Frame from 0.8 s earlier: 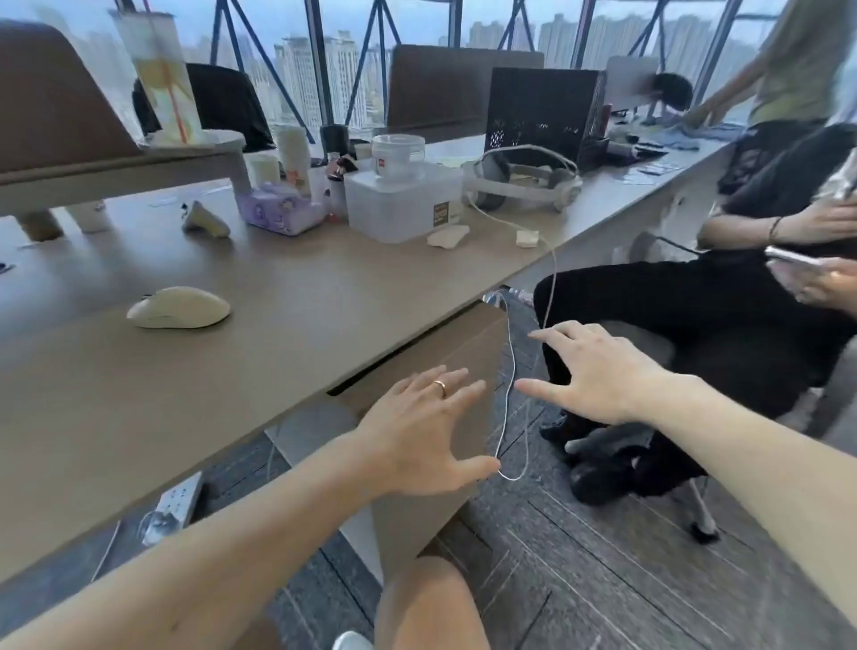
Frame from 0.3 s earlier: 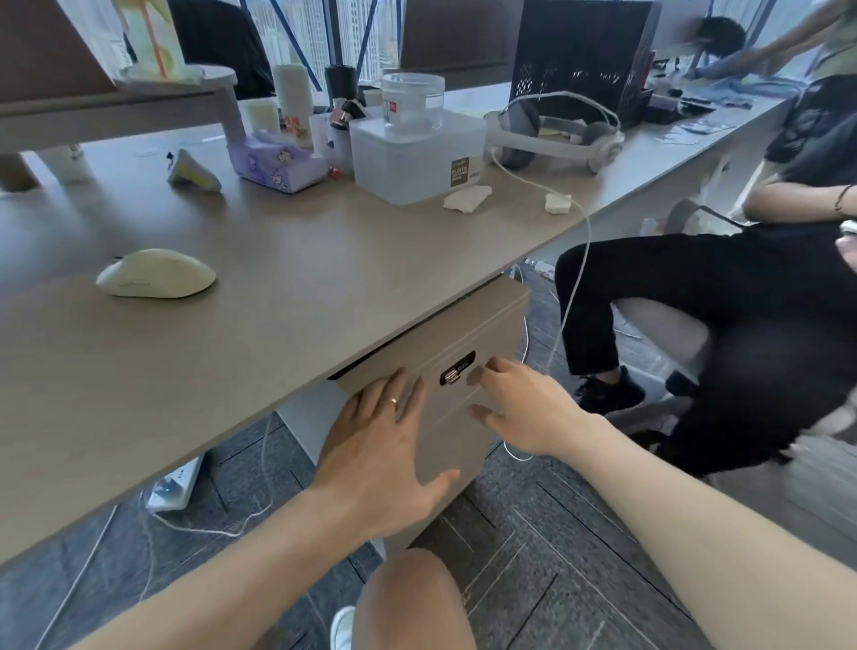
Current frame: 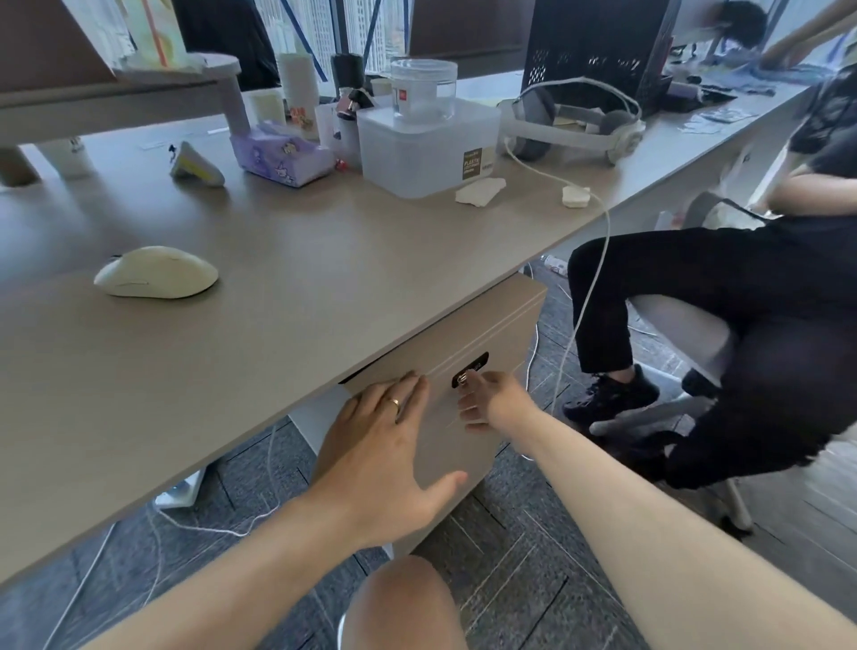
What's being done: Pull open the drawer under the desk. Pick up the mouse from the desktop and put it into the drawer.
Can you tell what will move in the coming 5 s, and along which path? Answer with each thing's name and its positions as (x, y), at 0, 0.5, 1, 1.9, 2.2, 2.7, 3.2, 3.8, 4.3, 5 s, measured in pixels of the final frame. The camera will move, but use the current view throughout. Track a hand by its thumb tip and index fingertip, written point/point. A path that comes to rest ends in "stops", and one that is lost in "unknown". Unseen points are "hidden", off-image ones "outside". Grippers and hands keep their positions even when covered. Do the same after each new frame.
cream computer mouse: (157, 273) (157, 273) (157, 273) (157, 273) (157, 273) (157, 273) (133, 274) (153, 263) (372, 251) (558, 361)
light wood drawer with lock: (458, 389) (456, 391) (521, 435) (544, 446) (525, 456) stops
left hand: (467, 467)/(427, 365) (470, 453)/(426, 356) (478, 459)/(426, 365) (494, 488)/(439, 373) (477, 401)/(446, 303) (83, 374)/(47, 306) (40, 377)/(27, 323) (44, 376)/(31, 323) (250, 386)/(227, 315) (454, 468)/(437, 375)
right hand: (465, 374)/(460, 393) (468, 381)/(463, 386) (571, 463)/(552, 466) (639, 507)/(623, 533) (654, 417)/(650, 426) (222, 312)/(236, 277) (115, 304)/(98, 249) (154, 284)/(115, 250) (375, 281)/(347, 235) (558, 388)/(546, 324)

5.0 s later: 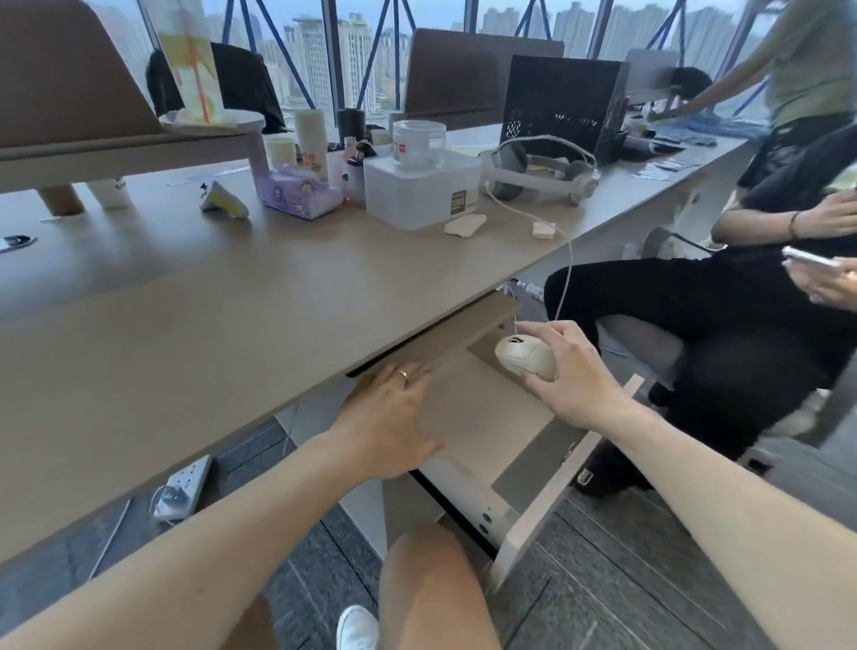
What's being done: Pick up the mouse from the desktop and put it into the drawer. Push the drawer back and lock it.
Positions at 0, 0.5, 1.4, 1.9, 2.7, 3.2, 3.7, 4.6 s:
cream computer mouse: (528, 357) (488, 393) (482, 415) (488, 412) (488, 412) (488, 412) hidden hidden
light wood drawer with lock: (516, 453) (516, 453) (516, 453) (516, 453) (521, 442) (473, 402) (446, 392) (446, 381)
left hand: (447, 436)/(432, 366) (447, 437)/(418, 372) (446, 437)/(416, 371) (445, 437)/(415, 373) (472, 448)/(414, 365) (443, 431)/(416, 364) (379, 421)/(410, 371) (382, 427)/(410, 370)
right hand: (527, 375)/(517, 326) (495, 412)/(483, 369) (488, 432)/(476, 389) (490, 422)/(485, 370) (559, 421)/(587, 408) (487, 366)/(505, 361) (464, 362)/(472, 346) (462, 365)/(473, 350)

